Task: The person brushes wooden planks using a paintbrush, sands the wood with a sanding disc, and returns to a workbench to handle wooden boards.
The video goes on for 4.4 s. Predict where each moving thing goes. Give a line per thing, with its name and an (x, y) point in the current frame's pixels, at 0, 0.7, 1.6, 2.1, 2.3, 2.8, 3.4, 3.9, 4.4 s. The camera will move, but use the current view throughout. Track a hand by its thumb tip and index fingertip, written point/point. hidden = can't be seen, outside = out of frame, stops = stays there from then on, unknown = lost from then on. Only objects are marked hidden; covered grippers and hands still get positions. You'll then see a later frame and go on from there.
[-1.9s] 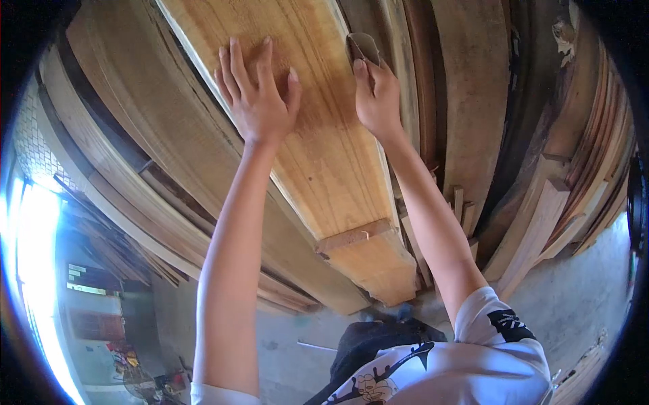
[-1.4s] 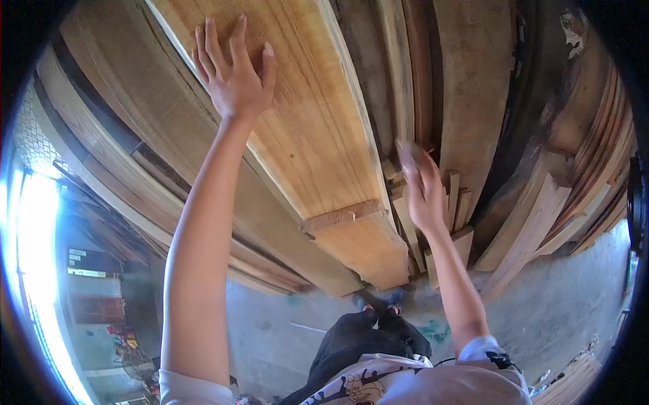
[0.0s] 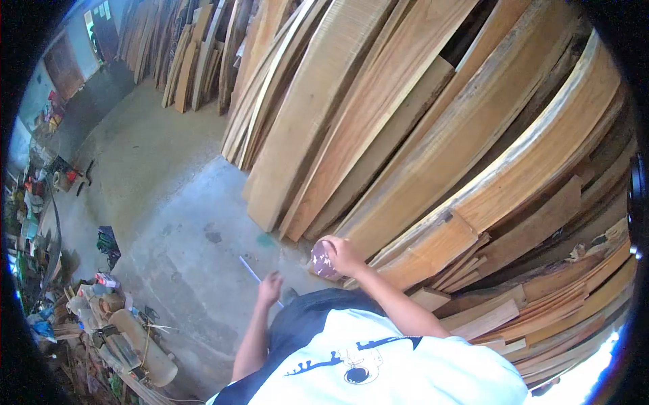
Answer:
round maroon sanding disc: (324, 259) hidden (311, 102) outside outside outside (328, 0) outside outside
left hand: (279, 280)/(275, 275) (217, 308)/(218, 310) (187, 205)/(187, 209) (175, 150)/(175, 155) (179, 136)/(179, 140) (181, 155)/(180, 161) (259, 52)/(264, 50) (341, 16)/(353, 2) outside
right hand: (326, 243)/(323, 241) (357, 276)/(361, 274) (317, 102)/(318, 94) outside outside outside outside (345, 4)/outside (352, 6)/outside

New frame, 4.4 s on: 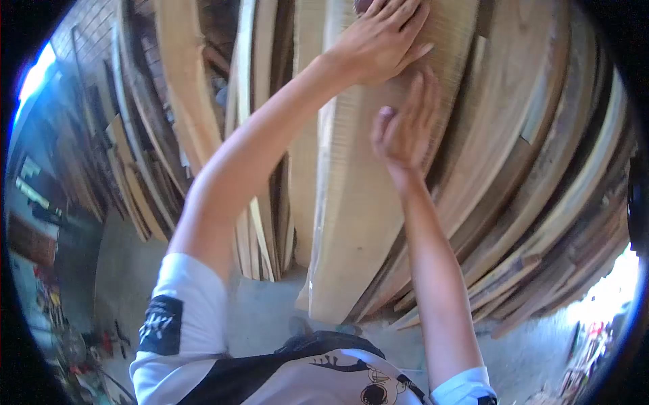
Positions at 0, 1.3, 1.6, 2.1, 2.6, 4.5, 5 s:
round maroon sanding disc: (367, 5) (358, 105) (383, 117) (414, 133) hidden hidden hidden
left hand: (429, 48)/(425, 2) (351, 131)/(367, 105) (434, 130)/(450, 112) (394, 159)/(415, 139) (382, 167)/(396, 148) unknown
right hand: (391, 105)/(422, 75) (409, 392)/(412, 384) (431, 395)/(428, 396) (407, 380)/(408, 378) (392, 400)/(392, 398) unknown

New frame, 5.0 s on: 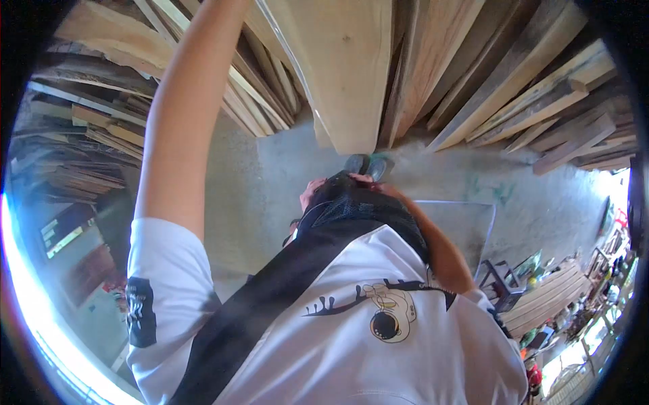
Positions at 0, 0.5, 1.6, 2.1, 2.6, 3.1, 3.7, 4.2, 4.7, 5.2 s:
round maroon sanding disc: hidden hidden (309, 27) (366, 16) (367, 51) (374, 49) (366, 125) (410, 182) (455, 266) (423, 295)

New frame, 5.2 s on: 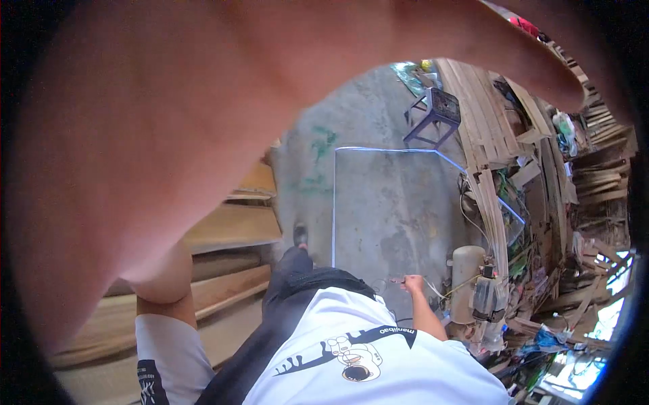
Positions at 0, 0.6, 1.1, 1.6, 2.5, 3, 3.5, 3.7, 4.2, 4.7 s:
round maroon sanding disc: (396, 281) (407, 220) hidden hidden (496, 127) (502, 132) (498, 136) (512, 122) hidden hidden
short light wooden board: hidden hidden hidden hidden (536, 118) (536, 118) (536, 118) (536, 118) (532, 117) (528, 104)
right hand: (404, 275)/(403, 279) (415, 216)/(411, 217) (443, 152)/(442, 156) (460, 163)/(457, 166) (498, 128)/(499, 132) (504, 135)/(504, 137) (500, 140)/(499, 139) (515, 125)/(512, 125) (535, 118)/(534, 120) (525, 107)/(526, 109)

